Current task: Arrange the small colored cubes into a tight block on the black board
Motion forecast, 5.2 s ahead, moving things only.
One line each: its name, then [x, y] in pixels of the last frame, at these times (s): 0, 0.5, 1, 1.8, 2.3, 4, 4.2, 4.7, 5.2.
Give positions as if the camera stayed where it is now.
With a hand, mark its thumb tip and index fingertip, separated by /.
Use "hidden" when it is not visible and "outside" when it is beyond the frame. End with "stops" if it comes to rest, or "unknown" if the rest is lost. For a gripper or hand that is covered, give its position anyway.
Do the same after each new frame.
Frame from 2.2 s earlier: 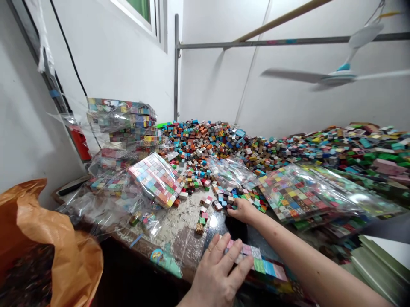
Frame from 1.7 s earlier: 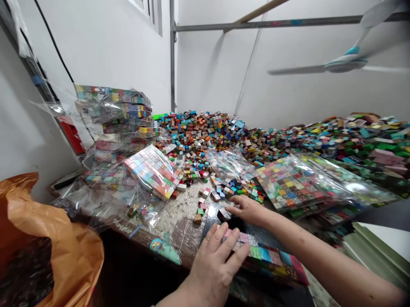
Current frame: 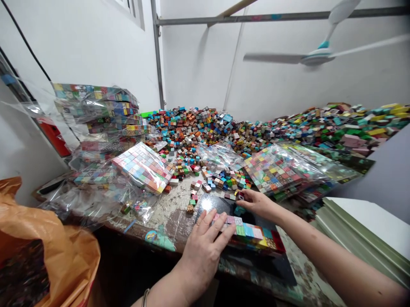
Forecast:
maroon and gray cube piece: [240, 195] [266, 206] [281, 211] [250, 218] [248, 220] hidden hidden hidden hidden
blue and purple cube piece: hidden hidden hidden hidden hidden hidden hidden [254, 196] [270, 234]
left hand: [222, 237]/[235, 225] [221, 236]/[236, 225] [218, 236]/[236, 225] [222, 237]/[237, 225] [221, 237]/[236, 225] [247, 251]/[251, 226] [245, 248]/[250, 226] [240, 243]/[251, 226] [241, 242]/[253, 227]
right hand: [237, 201]/[236, 197] [263, 208]/[263, 204] [276, 214]/[276, 209] [247, 225]/[267, 230] [253, 219]/[245, 215] unknown

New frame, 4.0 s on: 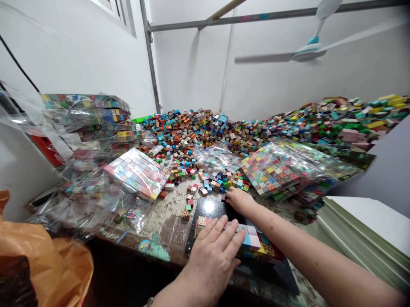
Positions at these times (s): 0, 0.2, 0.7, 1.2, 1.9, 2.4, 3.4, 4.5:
blue and purple cube piece: hidden hidden [248, 199] [265, 239] [265, 234] stops
dark red cube: hidden hidden hidden hidden [244, 196] [269, 216] hidden hidden
left hand: [241, 260]/[245, 233] [239, 256]/[245, 233] [235, 251]/[246, 232] stops

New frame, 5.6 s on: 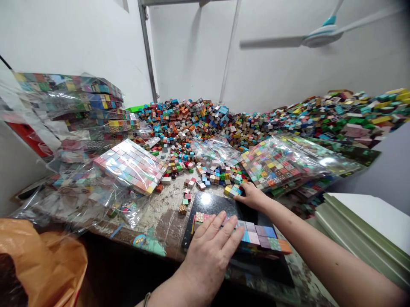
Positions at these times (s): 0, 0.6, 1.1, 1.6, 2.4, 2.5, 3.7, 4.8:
short row of blue and yellow cubes: [241, 190] [257, 200] [258, 214] [264, 215] [266, 218] stops
left hand: [233, 248]/[244, 230] [233, 247]/[245, 229] [231, 244]/[245, 229] [232, 245]/[246, 230] [233, 244]/[248, 230] [232, 243]/[248, 230] [233, 249]/[246, 231] [230, 262]/[223, 208]
right hand: [235, 195]/[239, 192] [250, 203]/[254, 193] [266, 218]/[259, 208] [272, 221]/[269, 220] [295, 239]/[275, 227] [294, 239]/[273, 227] [265, 250]/[270, 227] [272, 276]/[285, 247]

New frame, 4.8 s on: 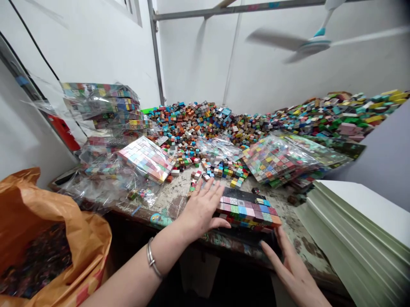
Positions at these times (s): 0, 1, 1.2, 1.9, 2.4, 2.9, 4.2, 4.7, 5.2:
left hand: [230, 227]/[225, 187] [206, 230]/[196, 203] [208, 226]/[197, 195] [224, 216]/[232, 199] [224, 215]/[227, 204] [225, 218]/[227, 203] [237, 214]/[231, 186] [210, 205]/[202, 190] [211, 206]/[201, 188]
right hand: [265, 242]/[278, 225] [261, 242]/[273, 223] [266, 238]/[282, 218] [245, 225]/[237, 204] [245, 221]/[239, 210] [258, 230]/[244, 202] [245, 214]/[243, 191] [278, 213]/[268, 199] [285, 215]/[269, 203]

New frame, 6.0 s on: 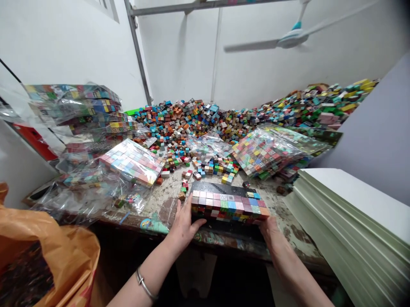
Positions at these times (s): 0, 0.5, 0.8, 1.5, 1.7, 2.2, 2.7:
yellow cube piece: hidden hidden hidden [229, 171] [230, 164] [202, 189] [202, 188]
left hand: [203, 217]/[197, 193] [201, 218]/[190, 192] [181, 207]/[179, 193] [182, 209]/[182, 195] [182, 209]/[182, 196] [192, 208]/[183, 187] [197, 214]/[191, 188]

